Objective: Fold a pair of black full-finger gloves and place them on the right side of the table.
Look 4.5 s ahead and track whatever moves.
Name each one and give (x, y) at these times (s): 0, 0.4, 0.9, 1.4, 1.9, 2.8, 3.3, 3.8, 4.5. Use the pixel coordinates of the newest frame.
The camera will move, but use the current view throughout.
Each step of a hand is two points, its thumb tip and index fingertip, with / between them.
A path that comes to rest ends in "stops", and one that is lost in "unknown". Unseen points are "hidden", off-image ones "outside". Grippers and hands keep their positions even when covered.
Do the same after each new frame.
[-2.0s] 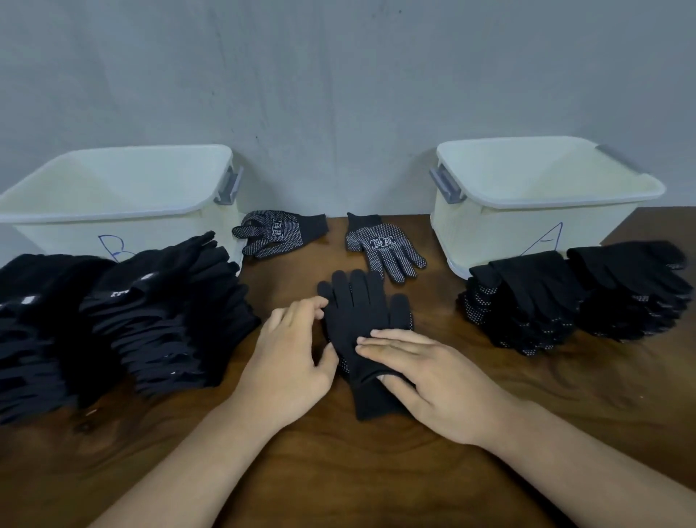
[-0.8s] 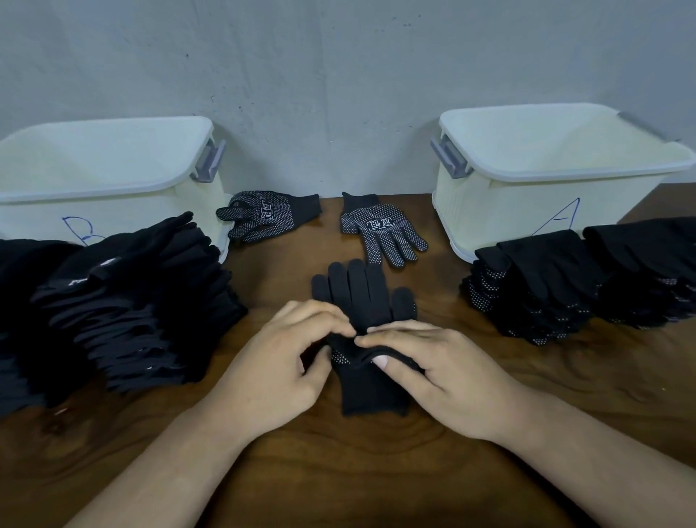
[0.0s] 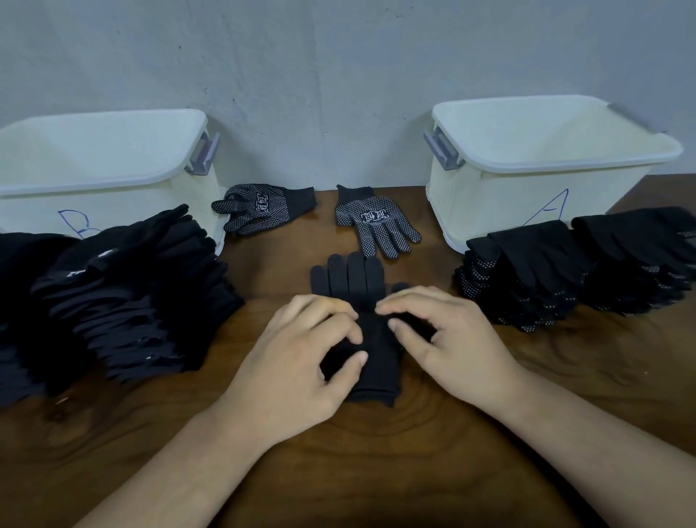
pair of black gloves: (365, 326) (363, 321) (369, 324) (364, 322) (371, 327) (375, 337) (369, 323) (370, 326) (367, 331)
left hand: (365, 354)/(360, 345) (375, 374)/(379, 369) (365, 375)/(362, 387) (374, 379)/(376, 382) (357, 320)/(353, 279) (360, 309)/(347, 263) (370, 372)/(382, 358) (381, 386)/(372, 359) (332, 294)/(336, 275)
right hand: (396, 322)/(381, 309) (395, 323)/(387, 302) (408, 310)/(388, 297) (380, 318)/(368, 276) (378, 277)/(363, 257) (364, 288)/(353, 256) (411, 351)/(382, 349) (401, 371)/(387, 357) (383, 407)/(382, 365)

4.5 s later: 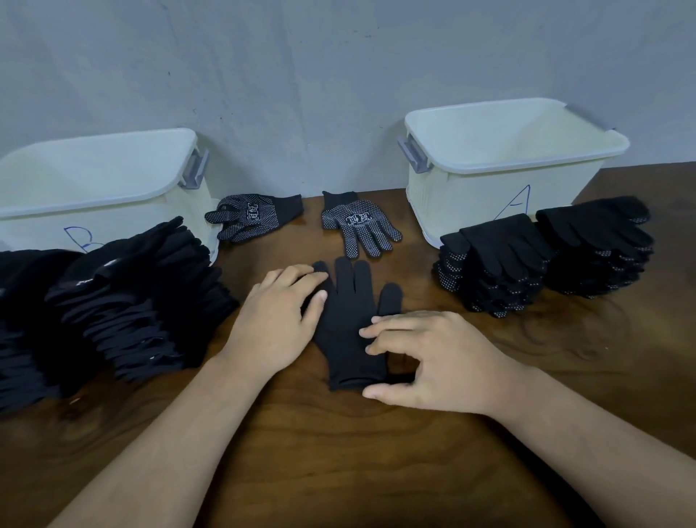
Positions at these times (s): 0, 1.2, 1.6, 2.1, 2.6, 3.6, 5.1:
pair of black gloves: (351, 323) (358, 314) (359, 310) (363, 318) (365, 314) (494, 281) (500, 236)
left hand: (319, 292)/(322, 274) (348, 331)/(346, 343) (348, 316)/(335, 284) (350, 332)/(353, 319) (341, 302)/(348, 285) (477, 281)/(490, 237) (323, 278)/(335, 276)
right hand: (365, 389)/(366, 353) (377, 328)/(380, 326) (374, 306)/(381, 278) (383, 315)/(361, 303) (380, 311)/(375, 297) (534, 282)/(540, 246) (387, 244)/(378, 237)

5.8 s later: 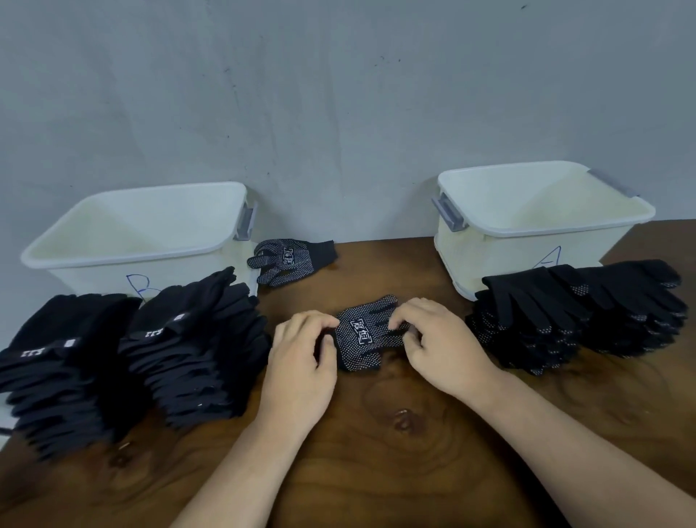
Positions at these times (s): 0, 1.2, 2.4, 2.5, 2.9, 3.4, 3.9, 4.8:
black dotted glove: (365, 331) (372, 356) (363, 366) (362, 367) (370, 367) (377, 370) (379, 365) (379, 397)
black dotted glove: (289, 259) (289, 259) (289, 259) (289, 259) (290, 260) (356, 231) (363, 246) (367, 353)
left hand: (326, 340)/(339, 327) (372, 366)/(373, 353) (347, 346)/(338, 314) (348, 352)/(341, 320) (356, 353)/(343, 317) (373, 360)/(349, 322) (378, 366)/(360, 326) (335, 355)/(327, 320)
right hand: (414, 332)/(395, 328) (401, 331)/(401, 325) (366, 284)/(358, 279) (350, 269)/(347, 274) (321, 254)/(332, 257) (361, 195)/(358, 188) (368, 214)/(363, 204) (395, 382)/(382, 366)

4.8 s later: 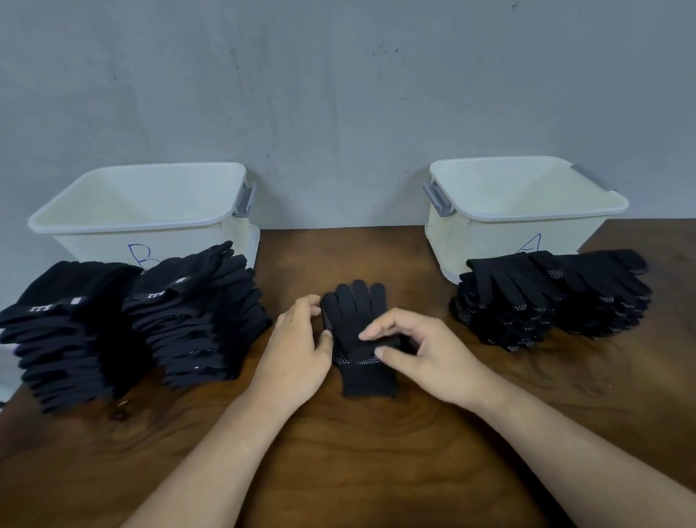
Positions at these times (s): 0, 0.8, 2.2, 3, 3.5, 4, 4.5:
black dotted glove: (356, 324) (359, 324) (382, 327) (360, 337) (362, 336) (366, 335) (369, 333)
left hand: (326, 327)/(319, 295) (329, 338)/(338, 306) (376, 325)/(379, 302) (318, 299)/(320, 292) (333, 280)/(334, 283) (333, 326)/(346, 318) (342, 355)/(349, 351)
right hand: (380, 350)/(368, 335) (371, 362)/(351, 342) (378, 373)/(368, 366) (381, 367)/(369, 358) (383, 367)/(371, 359) (376, 391)/(368, 369) (385, 344)/(385, 350)

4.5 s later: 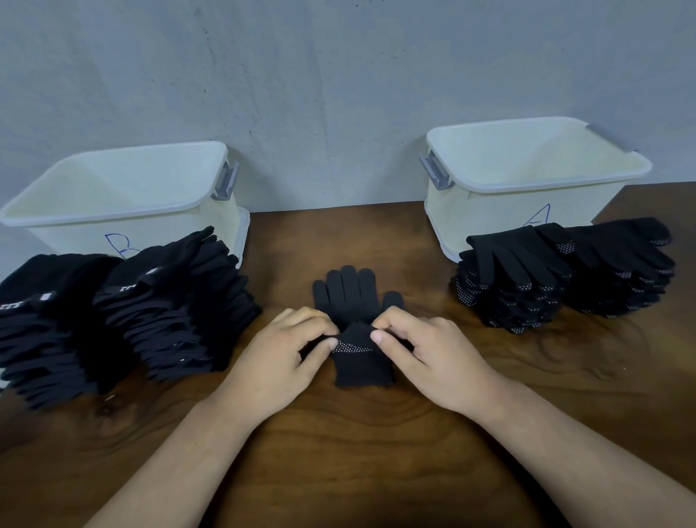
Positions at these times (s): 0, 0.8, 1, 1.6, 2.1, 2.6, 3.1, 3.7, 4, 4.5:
black dotted glove: (360, 359) (354, 336) (353, 336) (353, 338) (350, 338) (356, 327) (356, 327) (355, 323) (357, 332) (357, 318)
black dotted glove: (358, 320) (352, 325) (351, 326) (350, 327) (346, 331) (353, 321) (353, 324) (351, 319) (354, 329) (357, 322)
left hand: (333, 343)/(340, 339) (340, 348)/(335, 350) (336, 339)/(334, 351) (335, 329)/(337, 312) (325, 323)/(311, 337) (332, 371)/(353, 326) (348, 342)/(355, 339) (343, 333)/(327, 303) (339, 333)/(348, 323) (353, 347)/(351, 337)
right hand: (376, 332)/(377, 338) (368, 360)/(359, 329) (369, 344)/(359, 336) (361, 370)/(355, 327) (360, 390)/(357, 367) (370, 364)/(369, 357) (370, 353)/(365, 338) (364, 323)/(371, 299) (374, 329)/(357, 319) (364, 348)/(357, 324)

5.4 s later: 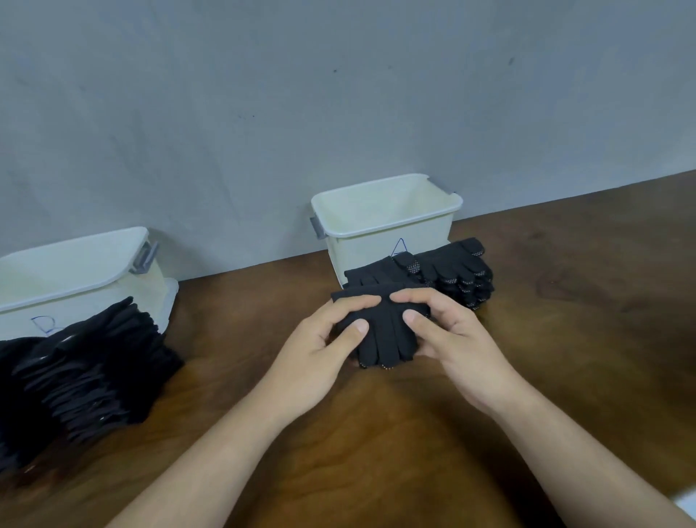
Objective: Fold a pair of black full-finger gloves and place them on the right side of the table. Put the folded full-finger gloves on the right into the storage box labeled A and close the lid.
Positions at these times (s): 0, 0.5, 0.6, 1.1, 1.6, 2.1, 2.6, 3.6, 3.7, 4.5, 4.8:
black dotted glove: (383, 328) (453, 258) (452, 252) (449, 263) (449, 265) (449, 265) hidden hidden hidden hidden hidden
black dotted glove: (383, 323) (465, 232) (463, 227) (456, 240) (443, 238) stops
white storage box labeled A with lid: (386, 225) (386, 225) (386, 225) (386, 225) (386, 225) (365, 233) (273, 273) (258, 291) (261, 289) (263, 360) (255, 356)
left hand: (361, 321)/(377, 298) (440, 250)/(449, 231) (436, 241)/(443, 227) (432, 254)/(438, 242) (382, 223)/(384, 231) (312, 221)/(316, 232) (236, 270)/(235, 289) (193, 249)/(221, 224) (197, 253)/(226, 232) (167, 308)/(172, 289) (166, 306)/(174, 279)
right hand: (411, 315)/(395, 300) (476, 241)/(469, 224) (473, 232)/(465, 217) (463, 244)/(458, 233) (452, 199)/(450, 195) (420, 206)/(419, 187) (336, 226)/(312, 203) (322, 222)/(293, 208) (325, 222)/(297, 209) (289, 260)/(244, 254) (288, 259)/(243, 252)

